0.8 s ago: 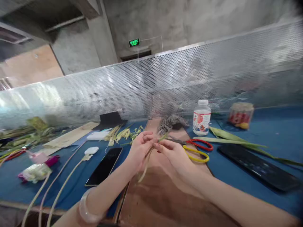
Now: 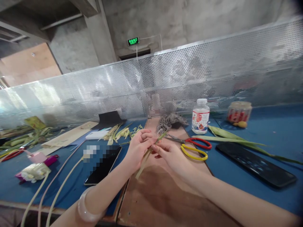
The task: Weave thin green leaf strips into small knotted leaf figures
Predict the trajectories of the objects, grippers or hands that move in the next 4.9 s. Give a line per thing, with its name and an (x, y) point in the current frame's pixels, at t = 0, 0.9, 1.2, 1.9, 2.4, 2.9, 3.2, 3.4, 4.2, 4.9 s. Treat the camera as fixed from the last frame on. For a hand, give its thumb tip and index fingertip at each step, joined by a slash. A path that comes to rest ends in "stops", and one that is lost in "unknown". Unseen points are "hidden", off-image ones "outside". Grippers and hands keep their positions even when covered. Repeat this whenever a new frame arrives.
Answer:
thin green leaf strips: (149, 151) (157, 140) (160, 141) (159, 140) (162, 143) stops
left hand: (156, 138)/(149, 133) (158, 138)/(148, 133) (159, 140)/(151, 134) (160, 142)/(152, 135) (165, 145)/(156, 137) (163, 146)/(157, 138) (162, 146)/(157, 138) stops
right hand: (153, 146)/(152, 151) (149, 152)/(151, 154) (167, 129)/(162, 135) (162, 138)/(161, 141) (166, 140)/(165, 144) (164, 141)/(164, 145) stops

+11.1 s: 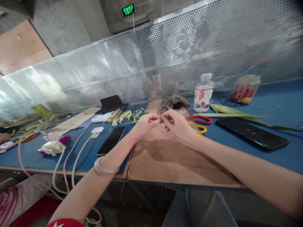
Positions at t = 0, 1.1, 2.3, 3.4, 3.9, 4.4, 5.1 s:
left hand: (161, 121)/(162, 121) (161, 121)/(158, 118) (159, 119)/(157, 118) (161, 122)/(160, 119) (161, 118)/(160, 119) (156, 116)/(154, 116) (155, 116)/(154, 116)

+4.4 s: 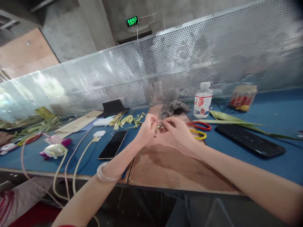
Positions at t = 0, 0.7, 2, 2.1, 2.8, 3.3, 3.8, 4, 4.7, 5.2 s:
thin green leaf strips: (159, 125) (159, 126) (160, 126) (159, 125) (160, 121) (162, 122) (160, 122) (158, 119) stops
left hand: (158, 122)/(156, 122) (157, 122)/(156, 122) (155, 123)/(155, 122) (155, 122)/(154, 121) (152, 120)/(153, 120) (155, 121)/(156, 121) (157, 122)/(159, 120) (157, 122)/(158, 120) (158, 125)/(160, 123) (157, 127)/(160, 125)
right hand: (163, 122)/(162, 125) (163, 123)/(161, 125) (166, 126)/(167, 127) (167, 126)/(167, 127) (171, 121)/(172, 122) (170, 122)/(171, 123) (166, 126)/(168, 126) (166, 124)/(167, 126) (161, 128)/(162, 124) (165, 130)/(162, 129)

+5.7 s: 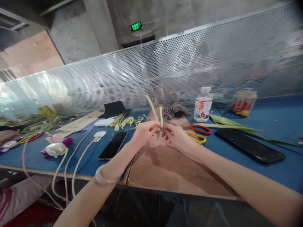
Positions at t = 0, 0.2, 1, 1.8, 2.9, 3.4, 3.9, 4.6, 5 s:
thin green leaf strips: (160, 122) (160, 129) (160, 129) (160, 127) (163, 129) (161, 129) (161, 130) (161, 132) (160, 133)
left hand: (158, 128)/(161, 127) (159, 128)/(161, 127) (157, 126)/(158, 127) (159, 123)/(158, 118) (164, 132)/(161, 122) (162, 132)/(158, 125) (163, 134)/(160, 127) (163, 137)/(161, 129) (163, 136)/(162, 129)

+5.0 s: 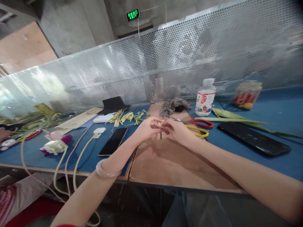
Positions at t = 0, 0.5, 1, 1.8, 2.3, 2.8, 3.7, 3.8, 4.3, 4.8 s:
left hand: (164, 131)/(162, 124) (162, 128)/(162, 127) (163, 128)/(162, 128) (163, 130)/(163, 129) (162, 131)/(163, 129) (163, 130)/(163, 129) (163, 122)/(163, 121) stops
right hand: (165, 128)/(163, 130) (166, 129)/(164, 131) (163, 132)/(162, 133) (163, 132)/(163, 133) (161, 133)/(163, 134) (162, 133)/(161, 133) (161, 126)/(161, 124) (163, 125)/(162, 124) stops

